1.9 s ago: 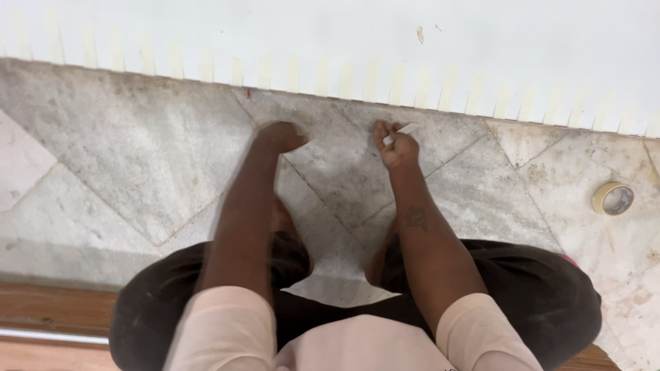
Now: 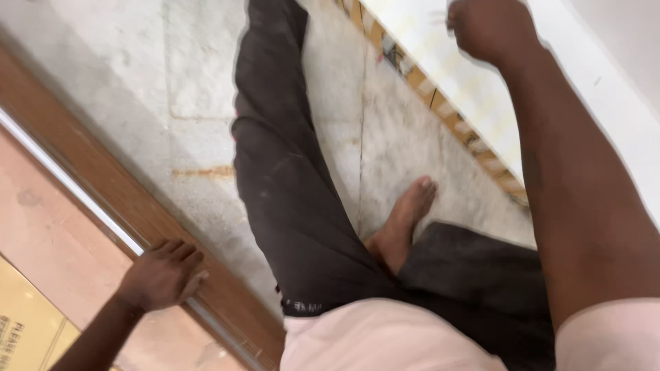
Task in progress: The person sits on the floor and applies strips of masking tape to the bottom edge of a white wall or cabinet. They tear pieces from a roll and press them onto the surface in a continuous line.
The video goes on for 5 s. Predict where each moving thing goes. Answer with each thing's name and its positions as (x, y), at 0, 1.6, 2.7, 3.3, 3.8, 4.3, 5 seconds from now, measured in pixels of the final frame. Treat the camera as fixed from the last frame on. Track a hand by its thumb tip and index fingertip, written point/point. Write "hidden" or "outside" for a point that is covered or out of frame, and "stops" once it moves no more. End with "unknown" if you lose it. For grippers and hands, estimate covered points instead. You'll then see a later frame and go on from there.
small white laminate strip: (439, 18) hidden hidden (449, 151) (457, 148) (444, 138) (447, 145)
left hand: (204, 279)/(199, 259) outside outside (396, 82)/(420, 96) (403, 85)/(410, 83) (390, 63)/(387, 59) (421, 103)/(420, 94)

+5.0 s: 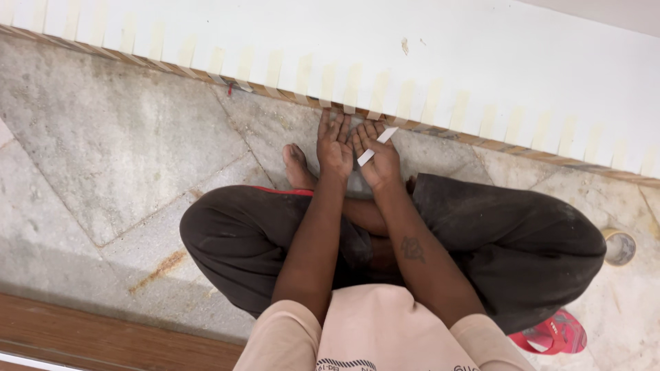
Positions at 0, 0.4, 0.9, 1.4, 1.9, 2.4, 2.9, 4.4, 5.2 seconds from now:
small white laminate strip: (376, 146) (428, 148) (429, 152) (425, 160) (429, 160) (385, 163) (336, 137) (311, 131) (319, 121)
left hand: (333, 124)/(326, 111) (391, 172)/(396, 142) (339, 151)/(327, 115) (346, 143)/(316, 114) (321, 152)/(315, 135) (392, 167)/(393, 163) (345, 141)/(342, 123) (322, 128)/(311, 108) (328, 117)/(316, 103)
right hand: (367, 140)/(375, 121) (417, 139)/(423, 130) (424, 140)/(425, 132) (415, 153)/(421, 138) (422, 148)/(414, 140) (431, 147)/(424, 132) (457, 135)/(460, 123) (598, 175)/(613, 169) (612, 209)/(616, 199)

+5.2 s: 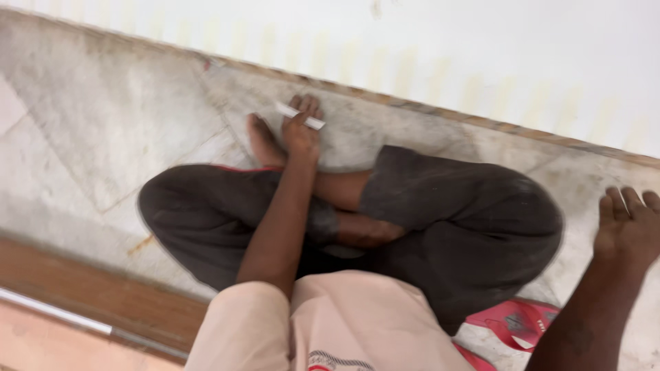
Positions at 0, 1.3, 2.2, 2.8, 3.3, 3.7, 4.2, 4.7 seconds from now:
masking tape roll: hidden outside (340, 130) (354, 122) (312, 113) (281, 110) (313, 118) (354, 136)
small white laminate strip: (300, 115) (322, 111) (313, 109) (333, 127) (278, 106) (260, 107) (291, 113) (296, 121)
left hand: (307, 111)/(298, 97) (325, 110)/(326, 97) (318, 104)/(312, 93) (350, 133)/(353, 124) (300, 112)/(310, 103) (280, 111)/(286, 91) (310, 128)/(314, 98) (295, 126)/(317, 99)
right hand: (640, 203)/(648, 189) (637, 175)/(643, 160) (350, 148)/(351, 130) (373, 118)/(372, 103) (406, 110)/(410, 102) (421, 98)/(418, 85) (396, 116)/(398, 111) (362, 136)/(378, 117)

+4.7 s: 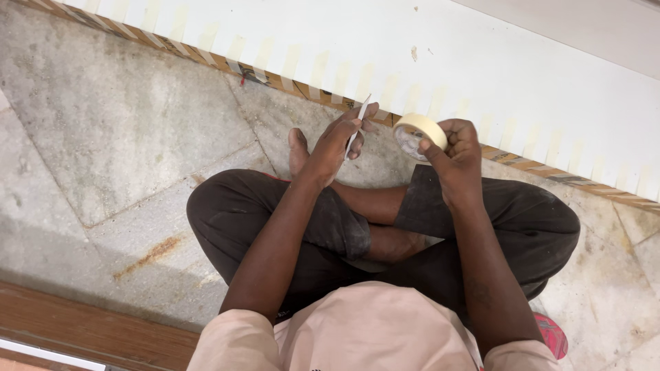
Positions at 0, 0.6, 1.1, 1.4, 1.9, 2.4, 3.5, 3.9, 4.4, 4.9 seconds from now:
masking tape roll: (420, 137) (400, 136) (392, 149) (385, 168) (355, 179) (308, 125) (365, 109) (404, 125) (403, 146) (433, 159)
small white laminate strip: (358, 125) (366, 128) (364, 125) (371, 141) (370, 135) (295, 89) (311, 117) (359, 145) (366, 160) (382, 141)
left hand: (362, 127)/(375, 110) (379, 134)/(372, 128) (372, 134)/(364, 133) (377, 150)/(371, 144) (376, 139)/(370, 135) (297, 90)/(305, 89) (331, 128)/(337, 111) (391, 154)/(392, 134) (378, 144)/(380, 136) (387, 147)/(385, 118)
right hand: (420, 140)/(433, 127) (388, 158)/(407, 142) (392, 168)/(406, 131) (391, 166)/(387, 136) (393, 154)/(387, 153) (328, 136)/(342, 122) (387, 93)/(378, 102) (434, 113)/(418, 110) (415, 157)/(416, 139) (444, 162)/(445, 145)

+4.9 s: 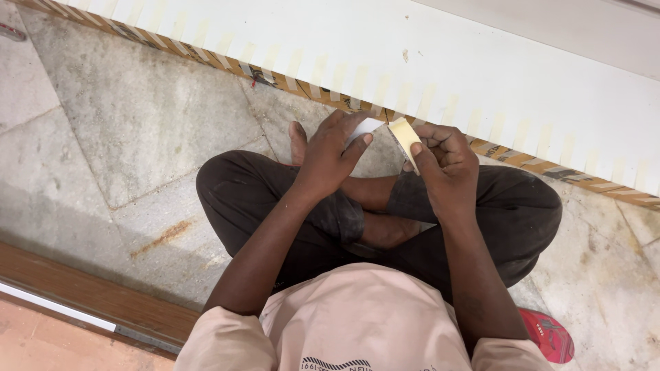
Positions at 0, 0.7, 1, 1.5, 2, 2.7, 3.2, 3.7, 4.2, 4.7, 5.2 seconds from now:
masking tape roll: (406, 143) (391, 154) (389, 155) (387, 154) (393, 154) (386, 144) (396, 134) (393, 132) (395, 128) (393, 128) (388, 134)
small white laminate strip: (364, 130) (369, 139) (365, 143) (363, 137) (364, 138) (389, 149) (395, 164) (383, 164) (381, 158) (383, 157) (373, 145)
left hand: (368, 134)/(368, 111) (363, 144)/(369, 128) (371, 147)/(369, 132) (371, 137)/(364, 130) (374, 134)/(362, 129) (390, 150)/(378, 145) (395, 165)/(386, 159) (385, 165)/(379, 164) (381, 157)/(373, 157) (382, 153)/(374, 151) (373, 138)/(364, 141)
right hand: (415, 145)/(416, 131) (394, 155)/(401, 147) (392, 154)/(398, 147) (392, 158)/(399, 151) (399, 161)/(406, 154) (402, 152)/(388, 138) (399, 137)/(396, 132) (398, 137)/(394, 128) (403, 133)/(398, 131) (403, 134)/(398, 129) (393, 145)/(386, 145)

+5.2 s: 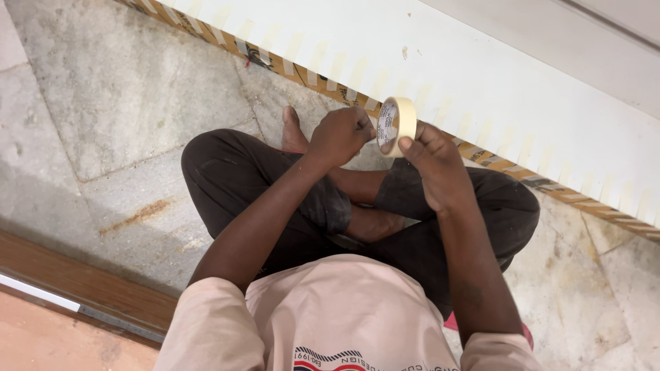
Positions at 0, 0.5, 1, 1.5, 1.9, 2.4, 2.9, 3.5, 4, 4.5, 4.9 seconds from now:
masking tape roll: (397, 127) (393, 153) (402, 161) (407, 158) (408, 155) (405, 131) (387, 116) (394, 101) (385, 104) (380, 94) (378, 87)
small white laminate strip: (376, 138) (368, 123) (389, 124) (387, 122) (393, 124) (410, 162) (397, 153) (384, 133) (384, 141) stops
left hand: (376, 132)/(365, 133) (375, 120)/(369, 123) (383, 118)/(376, 119) (384, 114)/(379, 115) (391, 117)/(386, 119) (401, 153)/(398, 152) (387, 156)/(384, 150) (377, 130)/(371, 125) (377, 138)/(372, 139) stops
right hand: (402, 138)/(393, 138) (410, 184)/(390, 169) (410, 194)/(400, 183) (417, 183)/(409, 172) (412, 173)/(404, 163) (405, 165)/(395, 145) (398, 115)/(388, 116) (393, 94)/(387, 96) (383, 84)/(381, 94) (377, 74)/(374, 86) (375, 63)/(371, 77)

